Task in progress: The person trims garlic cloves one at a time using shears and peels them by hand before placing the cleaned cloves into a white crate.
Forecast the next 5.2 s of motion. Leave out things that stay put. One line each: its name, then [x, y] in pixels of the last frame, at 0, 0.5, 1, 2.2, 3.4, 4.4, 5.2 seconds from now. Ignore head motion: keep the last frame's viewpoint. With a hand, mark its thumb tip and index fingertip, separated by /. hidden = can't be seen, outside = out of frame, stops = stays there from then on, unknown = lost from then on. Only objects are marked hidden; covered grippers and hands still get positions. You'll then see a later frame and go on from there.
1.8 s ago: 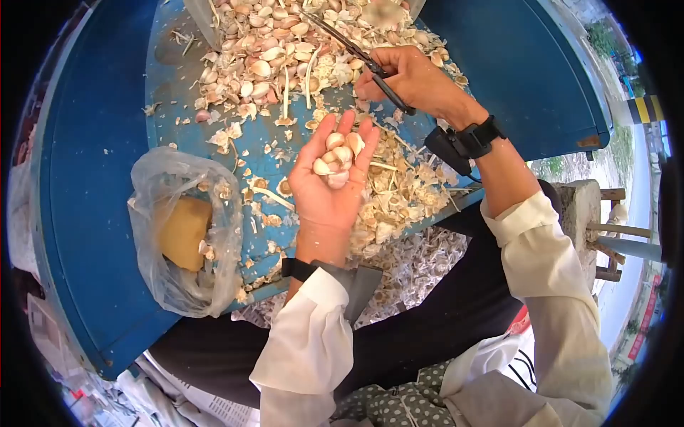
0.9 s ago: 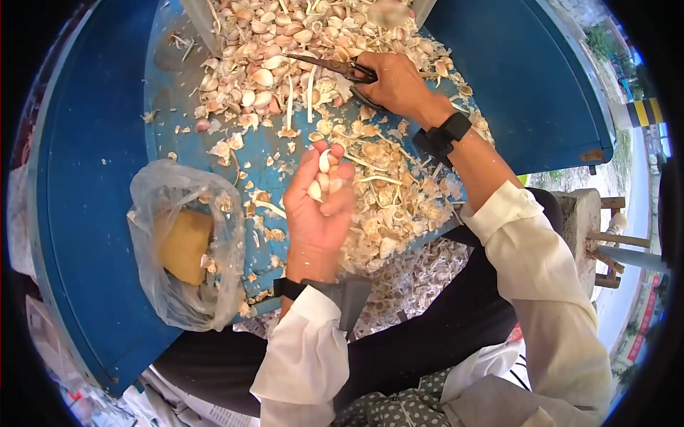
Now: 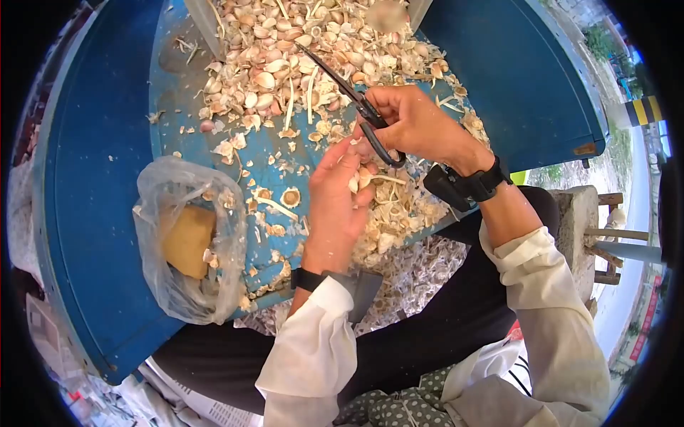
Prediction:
black-handled metal shears: [357, 99] [360, 73] [389, 57] [370, 64] [335, 97] [329, 107] [660, 183]
handful of garlic cloves: [359, 179] [353, 181] [354, 173] [357, 159] [335, 179] [311, 188] [332, 218]
left hand: [349, 147]/[355, 135] [339, 147]/[345, 145] [352, 155]/[354, 139] [344, 137]/[354, 127] [307, 155]/[330, 142] [282, 172]/[304, 153] [312, 189]/[335, 168]
right hand: [362, 140]/[364, 128] [379, 98]/[391, 89] [367, 95]/[378, 96] [367, 92]/[376, 91] [338, 134]/[352, 120] [352, 121]/[356, 109] [638, 162]/[638, 163]

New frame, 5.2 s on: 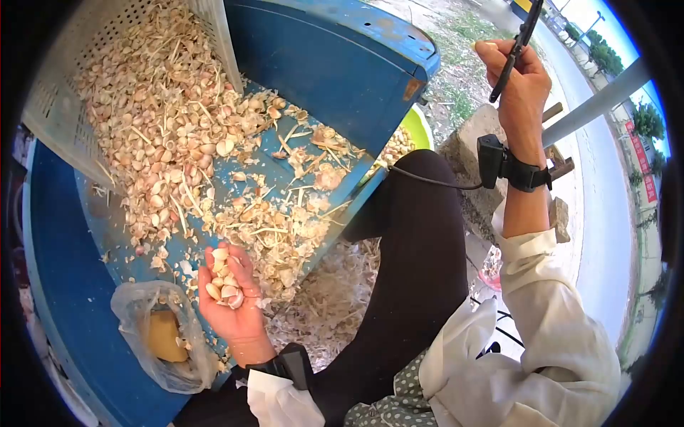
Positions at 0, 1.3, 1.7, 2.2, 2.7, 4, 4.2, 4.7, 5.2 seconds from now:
black-handled metal shears: [520, 43] [223, 169] [218, 171] [189, 251] [228, 271] [189, 197] [195, 204] [159, 205] [138, 240]
left hand: [202, 268]/[205, 248] outside [195, 277]/[200, 265] [201, 285]/[199, 267] [202, 293]/[200, 280] [203, 287]/[213, 283] [198, 277]/[210, 268] [214, 285]/[217, 271] [192, 301]/[198, 289]
right hand: [473, 49]/[482, 49] [235, 183]/[241, 173] [228, 186]/[235, 178] [206, 280]/[208, 266] [247, 287]/[249, 252] [207, 197]/[204, 189] [207, 222]/[208, 212] [173, 203]/[171, 194] [150, 235]/[150, 224]

